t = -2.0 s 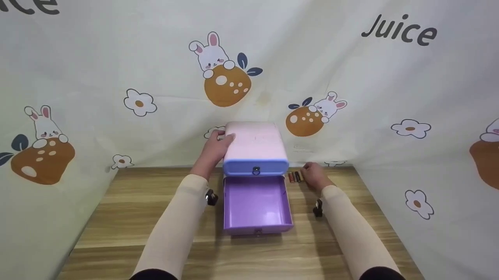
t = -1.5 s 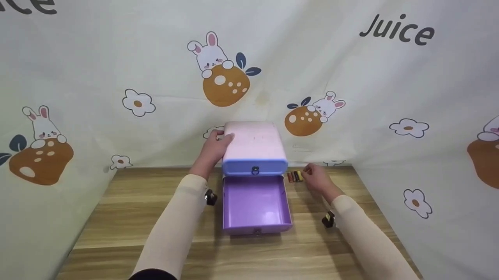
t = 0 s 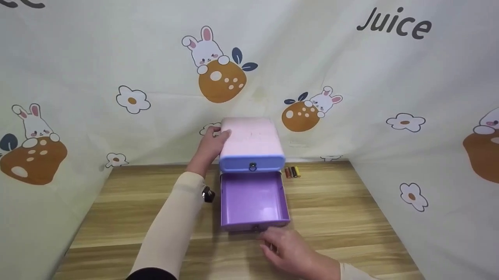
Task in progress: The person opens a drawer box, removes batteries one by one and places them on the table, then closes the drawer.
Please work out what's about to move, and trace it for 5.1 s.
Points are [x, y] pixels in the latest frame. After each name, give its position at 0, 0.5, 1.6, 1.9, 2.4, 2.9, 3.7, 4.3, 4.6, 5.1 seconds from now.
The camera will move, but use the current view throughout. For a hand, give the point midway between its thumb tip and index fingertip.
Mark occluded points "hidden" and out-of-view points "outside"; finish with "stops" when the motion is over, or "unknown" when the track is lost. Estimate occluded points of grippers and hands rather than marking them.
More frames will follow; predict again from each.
right hand: [257, 245] [254, 246] [253, 243] [255, 240] [254, 240] [254, 240] [253, 238] [253, 234] [253, 232] [252, 230]

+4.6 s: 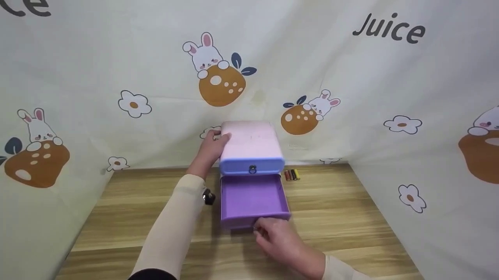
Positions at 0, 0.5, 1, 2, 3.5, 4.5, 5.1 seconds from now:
light purple drawer: [254, 200] [254, 199] [254, 197] [252, 192] [253, 190] stops
right hand: [253, 234] [252, 232] [251, 228] [250, 218] [249, 214] [248, 208] [247, 207]

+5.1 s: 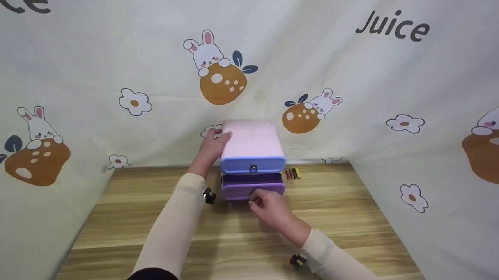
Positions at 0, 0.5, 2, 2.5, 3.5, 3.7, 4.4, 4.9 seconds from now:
right hand: [248, 205] [247, 203] [246, 199] [245, 197] stops

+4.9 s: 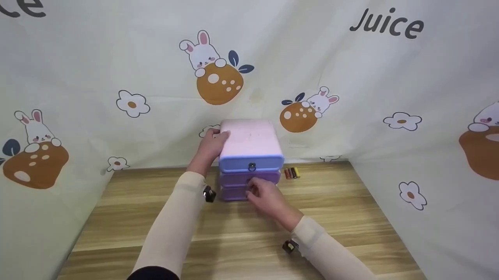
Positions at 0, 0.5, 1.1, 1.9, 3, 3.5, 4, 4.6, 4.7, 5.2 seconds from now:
right hand: [244, 193] [246, 192] [248, 208] [246, 208] [248, 203] [248, 205] stops

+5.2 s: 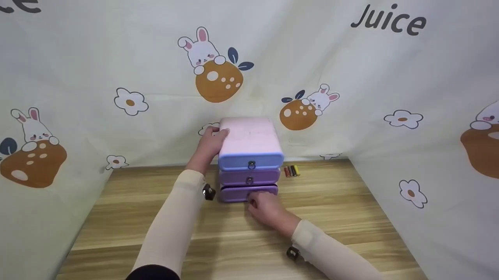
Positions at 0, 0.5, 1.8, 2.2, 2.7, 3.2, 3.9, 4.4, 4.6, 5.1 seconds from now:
right hand: [248, 207] [246, 208] [248, 213] [248, 214] [248, 215] [249, 217] [248, 220] [248, 222] [247, 223] [247, 227]

